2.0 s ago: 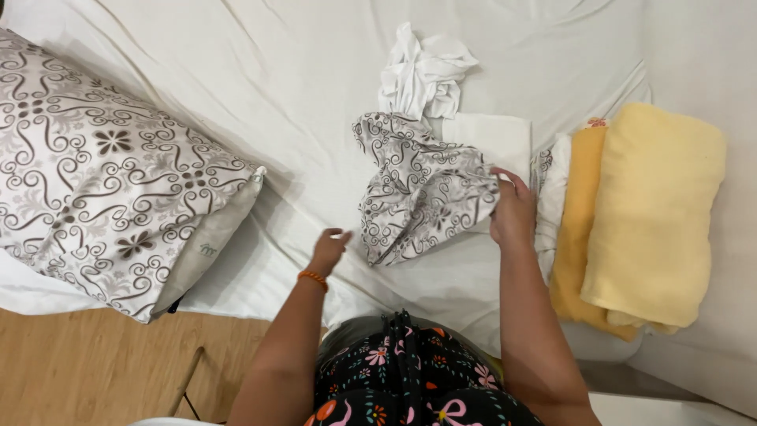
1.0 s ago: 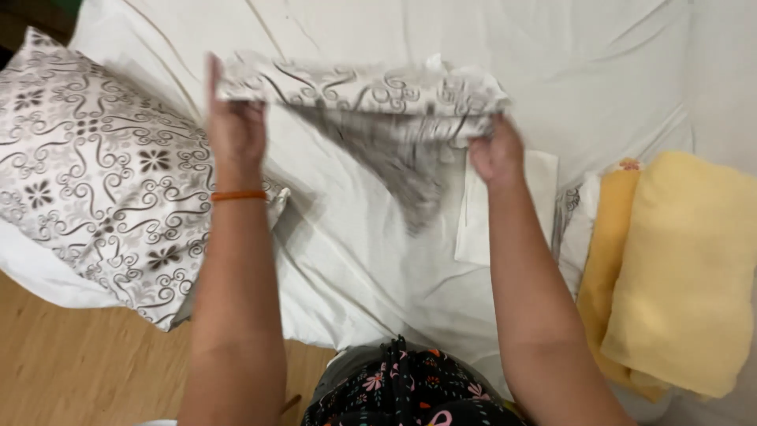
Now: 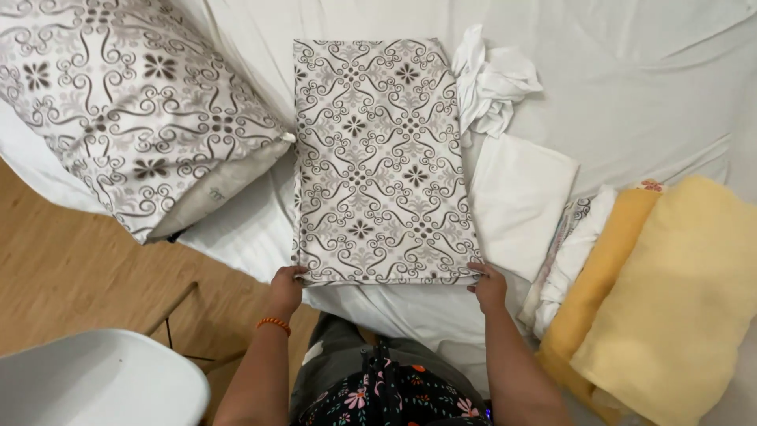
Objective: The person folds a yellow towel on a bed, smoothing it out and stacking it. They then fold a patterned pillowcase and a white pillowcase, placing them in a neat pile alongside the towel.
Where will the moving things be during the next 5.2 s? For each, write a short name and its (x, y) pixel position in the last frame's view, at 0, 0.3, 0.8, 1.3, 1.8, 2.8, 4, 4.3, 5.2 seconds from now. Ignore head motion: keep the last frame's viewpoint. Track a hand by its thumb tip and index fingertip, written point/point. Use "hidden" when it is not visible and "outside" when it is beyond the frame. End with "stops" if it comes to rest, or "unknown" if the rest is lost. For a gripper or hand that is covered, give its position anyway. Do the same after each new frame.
grey patterned pillowcase: (381, 166) (386, 172) (390, 129) (380, 197) (384, 211) (369, 115) (376, 153) (381, 207) (391, 148)
left hand: (296, 280)/(304, 271) (311, 273)/(316, 264) (227, 151)/(239, 152) (292, 287)/(283, 282) (305, 295)/(296, 281) (277, 75)/(276, 74) (283, 186)/(290, 187) (292, 249)/(296, 252) (276, 168)/(273, 163)
right hand: (485, 277)/(469, 264) (468, 264)/(462, 259) (534, 177)/(537, 164) (486, 289)/(488, 274) (500, 281)/(503, 268) (461, 68)/(473, 61) (496, 176)/(501, 183) (493, 245)/(497, 245) (537, 182)/(540, 176)

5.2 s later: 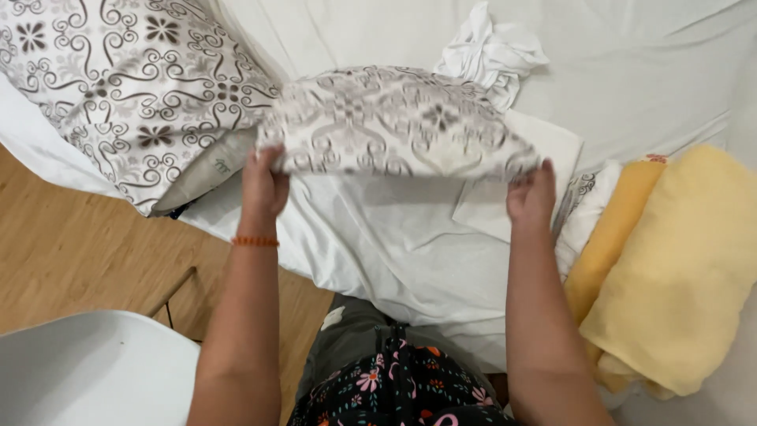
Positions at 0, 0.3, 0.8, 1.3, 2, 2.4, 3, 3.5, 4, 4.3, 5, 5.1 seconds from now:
grey patterned pillowcase: (393, 128) (410, 184) (410, 185) (389, 174) (338, 179) (339, 174) (343, 183) (384, 199) (531, 200) (649, 185) (583, 195) (532, 138)
left hand: (274, 149)/(269, 143) (319, 233)/(313, 234) (329, 244)/(317, 237) (396, 240)/(387, 208) (309, 244)/(311, 254) (315, 243)/(317, 248) (303, 246)/(289, 259) (339, 225)/(348, 220) (511, 166)/(517, 169) (607, 173)/(613, 172) (496, 234)/(491, 215) (491, 218)/(489, 197)
right hand: (541, 163)/(544, 158) (500, 253)/(507, 245) (480, 241)/(488, 237) (431, 201)/(446, 175) (350, 246)/(349, 229) (356, 260)/(346, 229) (368, 253)/(386, 221) (431, 232)/(419, 210) (597, 212)/(591, 211) (707, 232)/(701, 203) (512, 248)/(515, 228) (501, 225)/(500, 206)

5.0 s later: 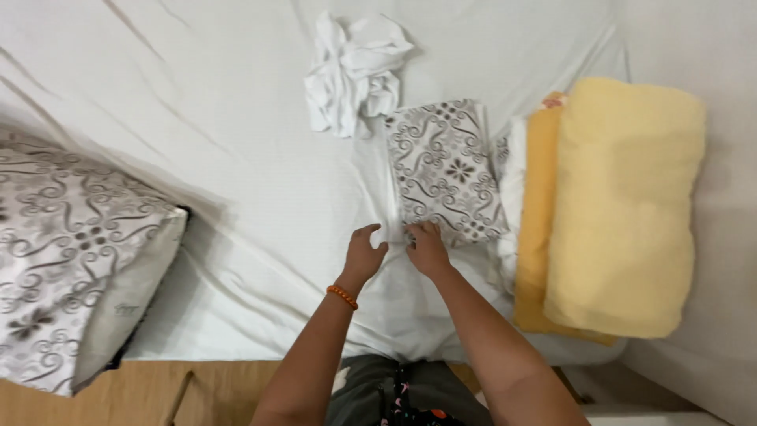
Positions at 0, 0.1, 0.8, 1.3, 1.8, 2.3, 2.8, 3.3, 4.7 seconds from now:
grey patterned pillowcase: (445, 173) (367, 150) stops
white pillowcase: (355, 73) (355, 73) (355, 73) (322, 159) (304, 172) (267, 165) (252, 165) (275, 186) (267, 251)
left hand: (387, 246)/(378, 226) (372, 234)/(364, 213) (285, 183)/(279, 162) (297, 223)/(289, 208) (274, 262)/(280, 239) (139, 298)/(125, 267) (117, 315)/(110, 308) (88, 324)/(105, 311) (82, 274)/(125, 284)
right hand: (413, 248)/(408, 227) (392, 230)/(384, 212) (322, 149)/(324, 127) (320, 258)/(312, 257) (328, 222)/(321, 216) (225, 256)/(218, 214) (126, 324)/(132, 301) (143, 294)/(137, 265) (170, 288)/(170, 240)

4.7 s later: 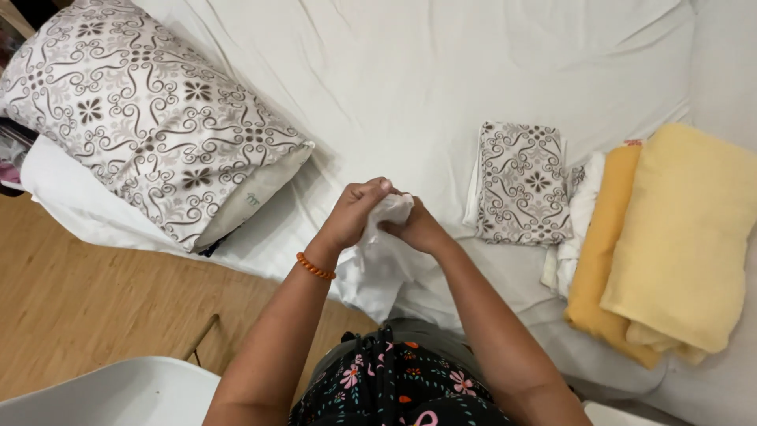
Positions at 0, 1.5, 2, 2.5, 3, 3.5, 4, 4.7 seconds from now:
white pillowcase: (378, 246) (404, 214) (417, 221) (442, 208) (442, 209) (414, 193) (423, 181) (430, 178)
left hand: (386, 182)/(399, 201) (418, 141)/(424, 145) (415, 190)/(418, 183) (444, 194)/(437, 152) (445, 197)/(451, 169) (401, 125)/(410, 126) (407, 123)/(416, 134) (414, 131)/(419, 131)
right hand: (380, 226)/(388, 193) (405, 183)/(408, 186) (467, 158)/(452, 156) (490, 190)/(481, 184) (478, 194)/(473, 187) (450, 188)/(453, 183) (452, 189)/(454, 176) (467, 173)/(459, 166)

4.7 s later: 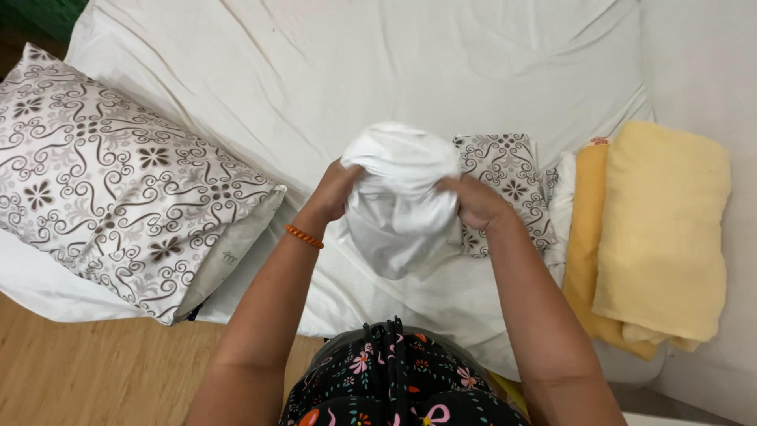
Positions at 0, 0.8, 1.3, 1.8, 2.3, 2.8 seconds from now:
white pillowcase: (400, 195) (380, 219) (383, 228) (399, 190) (392, 203) (401, 208)
left hand: (367, 161)/(375, 157) (369, 165)/(396, 167) (369, 169)/(412, 188) (341, 198)/(343, 199) (354, 188)/(345, 166) (350, 160)/(375, 172)
right hand: (427, 196)/(420, 186) (423, 198)/(421, 187) (401, 194)/(390, 189) (482, 150)/(487, 145) (443, 174)/(442, 160) (466, 185)/(477, 164)

